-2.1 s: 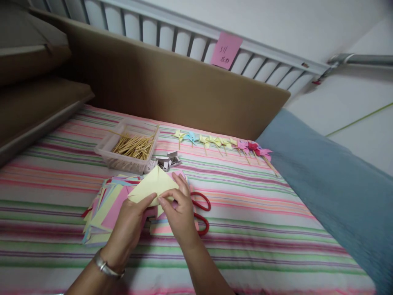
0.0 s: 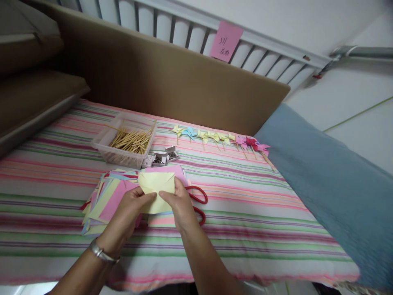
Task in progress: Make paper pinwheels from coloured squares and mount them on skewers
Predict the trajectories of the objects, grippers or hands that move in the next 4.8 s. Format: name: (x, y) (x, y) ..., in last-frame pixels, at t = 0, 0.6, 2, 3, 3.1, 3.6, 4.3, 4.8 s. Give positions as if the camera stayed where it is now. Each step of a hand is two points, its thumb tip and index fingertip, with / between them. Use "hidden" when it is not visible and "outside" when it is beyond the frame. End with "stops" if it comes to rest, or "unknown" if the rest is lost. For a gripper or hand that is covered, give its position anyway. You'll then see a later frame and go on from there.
yellow paper pinwheel sheet: (157, 190) (138, 183) (152, 190) (163, 206) (166, 209) (173, 195) (156, 189) (142, 184)
left hand: (158, 192)/(158, 188) (139, 185)/(140, 182) (154, 196)/(156, 192) (162, 213)/(164, 214) (164, 216)/(167, 218) (165, 192)/(166, 186) (156, 187)/(157, 185) (143, 184)/(144, 181)
right hand: (161, 191)/(166, 175) (156, 200)/(146, 196) (158, 196)/(157, 200) (167, 202)/(166, 181) (167, 210)/(163, 187) (175, 195)/(174, 179) (169, 188)/(174, 173) (158, 202)/(149, 198)

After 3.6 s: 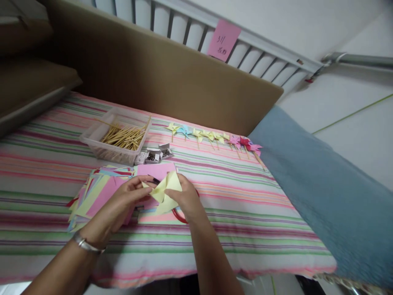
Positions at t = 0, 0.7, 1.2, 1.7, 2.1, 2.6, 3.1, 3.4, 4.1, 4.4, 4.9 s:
yellow paper pinwheel sheet: (164, 192) (147, 185) (132, 181) (144, 188) (145, 191) (144, 192) (150, 195) (153, 201) (156, 189) (152, 190) (133, 183)
left hand: (155, 189)/(157, 183) (147, 183)/(148, 181) (133, 180)/(134, 177) (147, 189)/(148, 186) (150, 190)/(151, 189) (150, 192)/(151, 191) (151, 198)/(151, 197) (154, 204)/(153, 206) (159, 189)/(161, 186) (155, 188)/(158, 185) (136, 181)/(138, 179)
right hand: (166, 191)/(166, 176) (161, 184)/(166, 170) (149, 198)/(139, 194) (149, 194)/(149, 196) (152, 193)/(151, 196) (152, 195)/(152, 197) (158, 196)/(161, 173) (159, 203)/(153, 181) (158, 188)/(162, 178) (156, 189)/(159, 178) (153, 194)/(149, 188)

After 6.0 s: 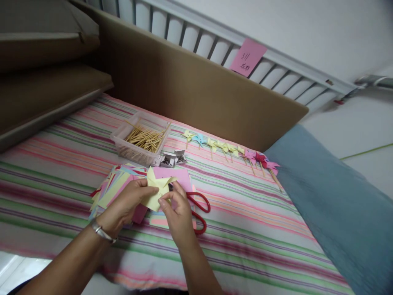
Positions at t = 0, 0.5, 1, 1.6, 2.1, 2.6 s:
yellow paper pinwheel sheet: (158, 188) (155, 187) (161, 190) (162, 193) (164, 194) (163, 190)
left hand: (163, 188)/(163, 186) (160, 185)/(161, 184) (165, 192)/(164, 191) (168, 194)/(165, 194) (171, 196)/(170, 193) (169, 191)/(168, 187)
right hand: (161, 200)/(160, 200) (167, 203)/(160, 201) (167, 197)/(166, 198) (167, 197)/(167, 201) (171, 198)/(168, 199) (168, 196)/(167, 189)

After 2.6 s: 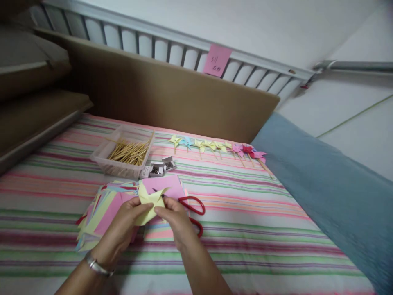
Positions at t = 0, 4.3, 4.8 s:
yellow paper pinwheel sheet: (151, 202) (107, 185) (109, 189)
left hand: (156, 203)/(157, 199) (109, 186)/(106, 185) (110, 189)/(109, 187)
right hand: (156, 208)/(155, 201) (159, 210)/(154, 214) (161, 210)/(156, 204)

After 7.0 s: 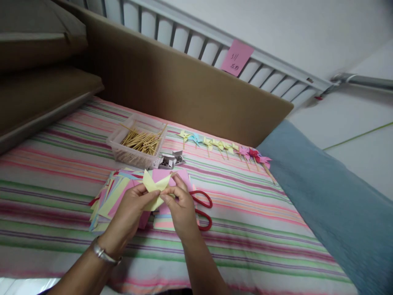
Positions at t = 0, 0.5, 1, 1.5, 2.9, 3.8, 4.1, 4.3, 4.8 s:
yellow paper pinwheel sheet: (156, 189) (158, 191) (159, 194) (161, 195) (153, 194) (135, 195) (167, 223) (174, 211) (173, 204)
wooden skewer: hidden hidden hidden hidden (175, 163) (157, 165) (179, 197) (181, 192) (177, 191)
left hand: (162, 189)/(163, 185) (164, 191)/(163, 189) (167, 193)/(165, 188) (168, 197)/(168, 189) (155, 193)/(156, 192) (134, 196)/(132, 200) (163, 216)/(163, 222) (170, 206)/(171, 211) (167, 198)/(172, 198)
right hand: (163, 195)/(160, 194) (164, 196)/(165, 196) (166, 196)/(169, 198) (167, 196)/(171, 198) (179, 164)/(176, 163) (170, 145)/(171, 148) (176, 186)/(174, 190) (178, 190)/(177, 189) (177, 191)/(175, 192)

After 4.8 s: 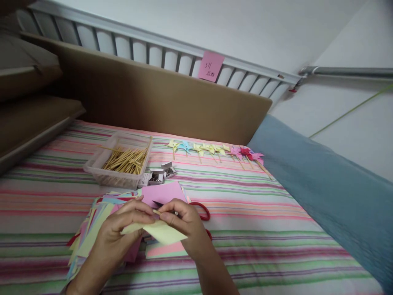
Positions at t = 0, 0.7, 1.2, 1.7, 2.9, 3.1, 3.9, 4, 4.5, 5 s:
yellow paper pinwheel sheet: (157, 230) (151, 231) (153, 229) (153, 229) (150, 227) (150, 227) (128, 201) (125, 201) (128, 193) (128, 196)
wooden skewer: (161, 214) (155, 217) (156, 217) (156, 217) (154, 218) (154, 218) (158, 210) (156, 211) (151, 206) (152, 207)
left hand: (149, 224)/(155, 223) (143, 223)/(148, 223) (146, 222)/(150, 222) (146, 222)/(150, 223) (143, 221)/(144, 223) (143, 222)/(144, 224) (126, 201)/(122, 196) (123, 201)/(118, 191) (109, 196)/(107, 182) (113, 203)/(115, 191)
right hand: (160, 214)/(159, 215) (152, 219)/(153, 218) (153, 217)/(155, 217) (154, 215)/(155, 216) (151, 219)/(151, 218) (152, 219)/(151, 219) (167, 211)/(164, 212) (167, 214)/(164, 216) (160, 214)/(161, 218) (164, 215)/(164, 218)

